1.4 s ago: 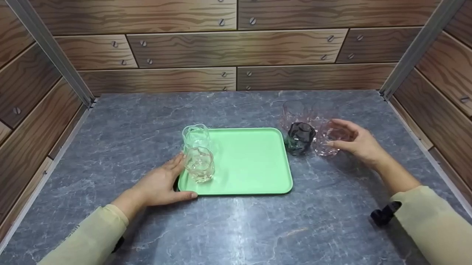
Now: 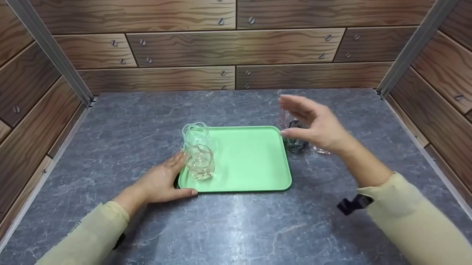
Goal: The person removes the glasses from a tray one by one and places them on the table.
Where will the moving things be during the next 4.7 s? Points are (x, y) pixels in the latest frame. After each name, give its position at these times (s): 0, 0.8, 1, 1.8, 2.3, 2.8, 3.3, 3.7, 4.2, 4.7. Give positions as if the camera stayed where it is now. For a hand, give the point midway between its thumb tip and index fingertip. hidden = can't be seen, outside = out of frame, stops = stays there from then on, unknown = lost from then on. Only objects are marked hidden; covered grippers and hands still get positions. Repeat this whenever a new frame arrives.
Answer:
pink-tinted textured glass: (200, 162) (200, 162) (200, 162) (200, 162) (200, 161) (209, 158) (241, 149) (271, 149) (297, 154) (307, 159)
right hand: (287, 120) (218, 150) (213, 155) (202, 160) (202, 160) (212, 155) (244, 147) (273, 149) (299, 153) (308, 157)

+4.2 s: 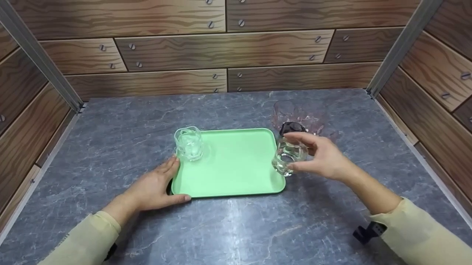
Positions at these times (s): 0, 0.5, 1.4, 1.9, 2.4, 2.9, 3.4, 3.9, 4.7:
pink-tinted textured glass: (290, 156) (300, 161) (301, 166) stops
right hand: (291, 155) (301, 159) (302, 163) (302, 163) (303, 164) (307, 159) (287, 137) (222, 129) (193, 137)

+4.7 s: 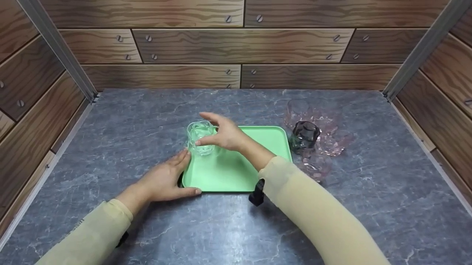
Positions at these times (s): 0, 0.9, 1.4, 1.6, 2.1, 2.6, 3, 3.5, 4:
clear textured glass: (201, 138) (206, 136) (230, 125) (251, 124) (302, 131) (336, 137) (356, 145) (354, 159) (348, 165)
right hand: (206, 131) (208, 135) (231, 123) (252, 123) (302, 129) (336, 136) (359, 143) (357, 156) (350, 162)

